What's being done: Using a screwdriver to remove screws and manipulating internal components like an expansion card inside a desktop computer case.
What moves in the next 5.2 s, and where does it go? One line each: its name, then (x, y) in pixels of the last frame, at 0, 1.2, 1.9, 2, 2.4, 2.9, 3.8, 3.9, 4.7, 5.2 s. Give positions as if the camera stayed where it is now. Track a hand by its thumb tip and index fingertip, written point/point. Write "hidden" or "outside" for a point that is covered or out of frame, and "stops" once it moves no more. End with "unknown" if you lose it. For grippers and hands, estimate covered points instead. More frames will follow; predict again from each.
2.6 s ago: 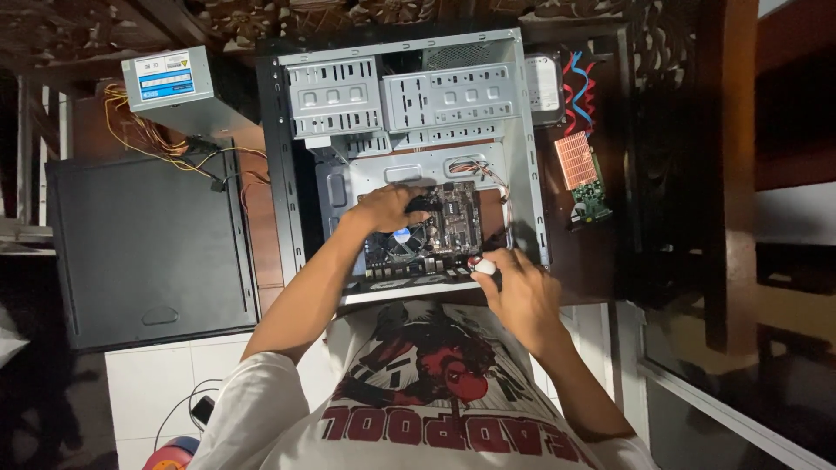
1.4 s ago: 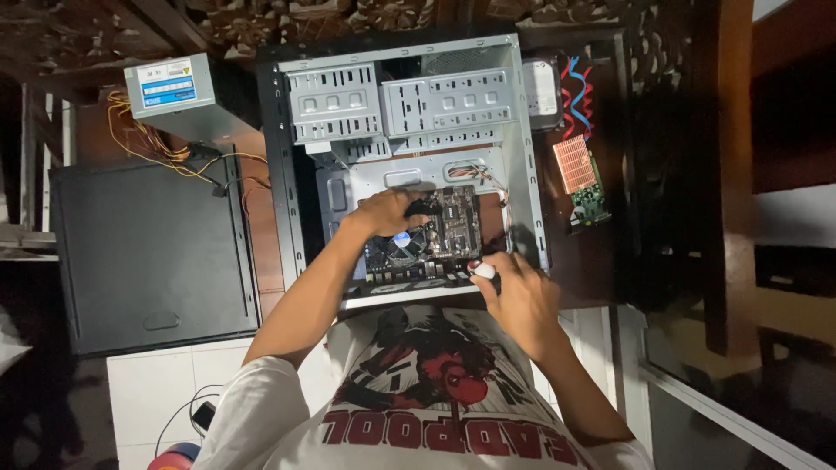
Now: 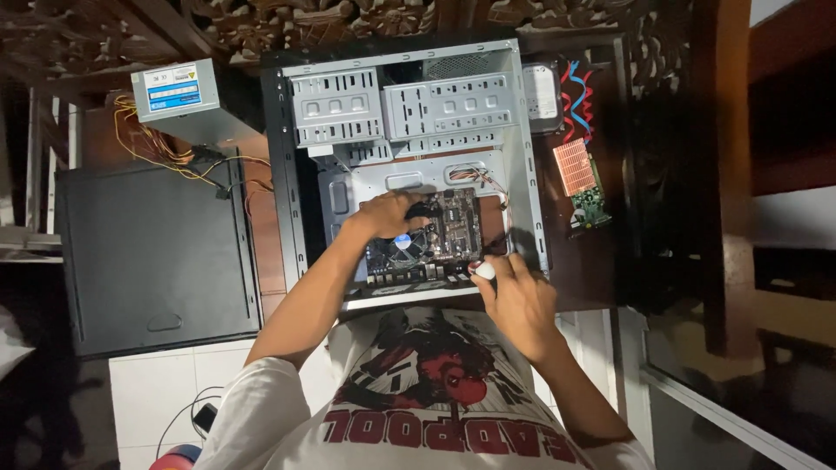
red and white screwdriver: (475, 268) (474, 267) (475, 264) (474, 264) (474, 266) (478, 265) (503, 200) (500, 187) (485, 182) (485, 184)
right hand: (473, 277)/(490, 262) (472, 276)/(491, 261) (473, 273)/(492, 259) (474, 272)/(491, 259) (471, 278)/(488, 261) (478, 276)/(495, 258) (517, 202)/(531, 184) (509, 189)/(524, 169) (489, 184)/(504, 162) (490, 184)/(505, 163)

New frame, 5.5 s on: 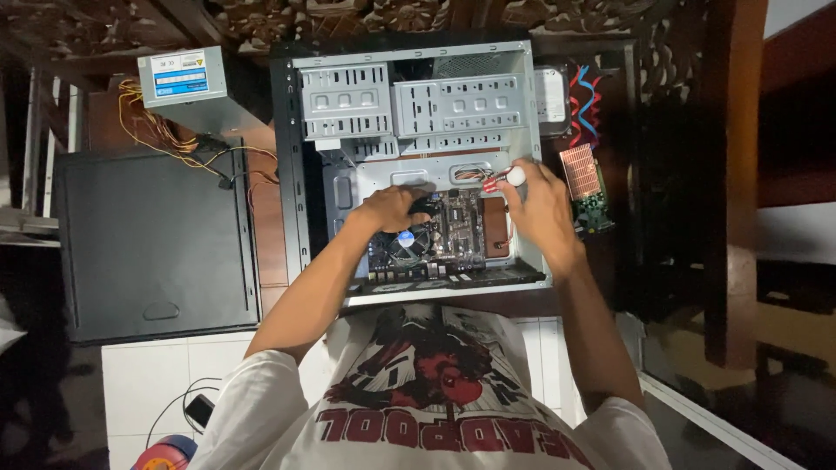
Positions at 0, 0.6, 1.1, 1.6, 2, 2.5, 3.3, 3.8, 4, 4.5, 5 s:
right hand: (500, 184)/(514, 163) (500, 183)/(514, 161) (502, 184)/(517, 162) (502, 184)/(517, 164) (501, 182)/(509, 159) (500, 186)/(494, 171) (498, 187)/(490, 176) (498, 183)/(495, 174) (496, 188)/(491, 186) stops

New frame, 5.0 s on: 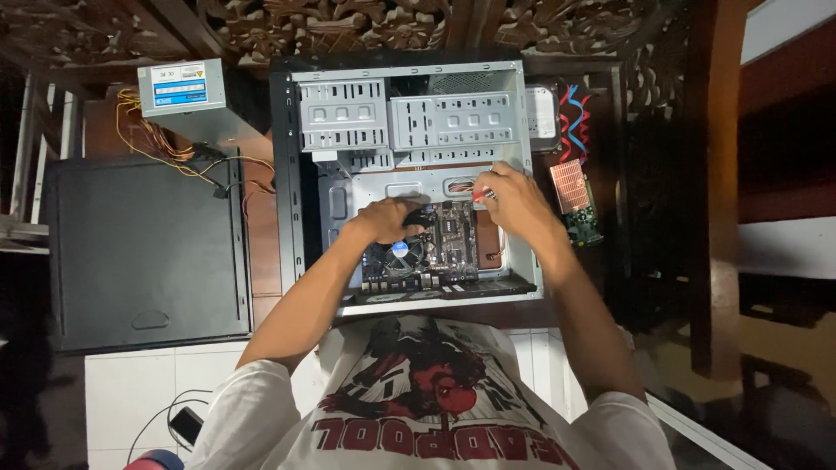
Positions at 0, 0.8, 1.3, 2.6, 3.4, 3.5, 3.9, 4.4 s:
red and white screwdriver: (481, 196) (478, 194) (473, 192) (448, 197) (443, 194) stops
left hand: (425, 228)/(417, 211) (434, 228)/(416, 213) (428, 228)/(407, 220) (420, 230)/(404, 220) stops
right hand: (484, 201)/(481, 195) (480, 199)/(479, 193) (476, 197)/(474, 183) (450, 202)/(449, 189) (449, 197)/(446, 179) (447, 194)/(446, 178) (448, 201)/(437, 193) (443, 199)/(440, 190)

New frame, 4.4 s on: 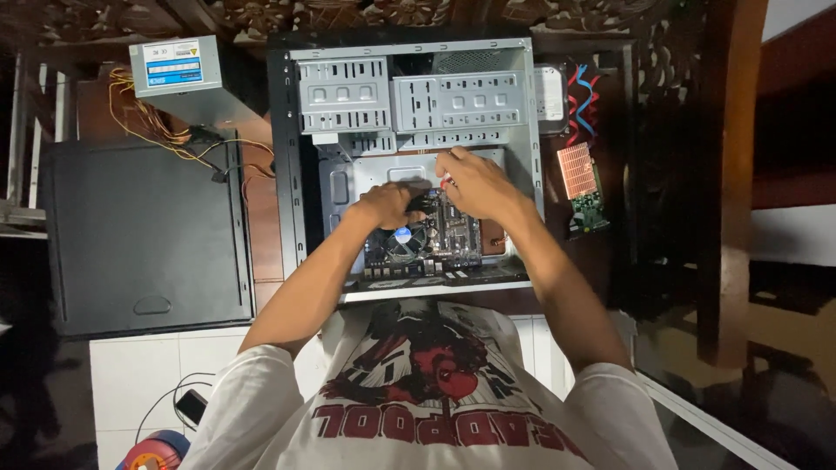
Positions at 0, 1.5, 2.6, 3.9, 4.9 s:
red and white screwdriver: (445, 181) (425, 82) (423, 94) stops
bundle of thin multicolored case wires: (482, 176) (482, 176) (482, 176) (503, 177) (514, 191)
left hand: (422, 217)/(404, 206) (426, 215)/(422, 192) (425, 219)/(426, 187) (479, 174)/(490, 167) (517, 214)/(516, 209)
right hand: (450, 184)/(447, 176) (448, 101)/(439, 74) (487, 116)/(499, 76) (521, 230)/(545, 203) (529, 227)/(549, 205)

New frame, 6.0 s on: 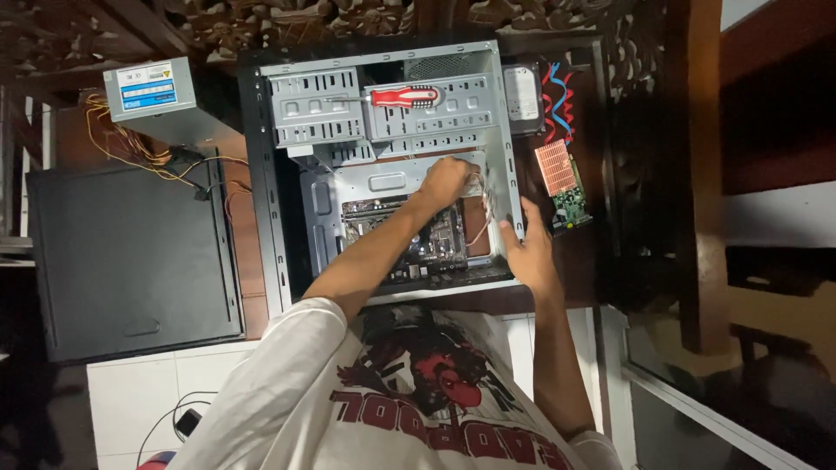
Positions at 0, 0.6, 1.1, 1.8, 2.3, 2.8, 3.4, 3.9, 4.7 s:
bundle of thin multicolored case wires: (479, 187) (490, 200) (480, 196) stops
left hand: (467, 179)/(470, 180) (474, 204)/(480, 203) (480, 217)/(485, 220) (480, 226)/(483, 227) (480, 225)/(494, 204) (437, 209)/(446, 179) (343, 180)/(352, 173) stops
right hand: (503, 222)/(521, 201) (501, 225)/(520, 201) (500, 223)/(519, 201) (500, 224)/(518, 201) (501, 222)/(521, 200) (495, 225)/(519, 201) (490, 226)/(515, 202) (495, 223)/(517, 201) (534, 179)/(525, 169)

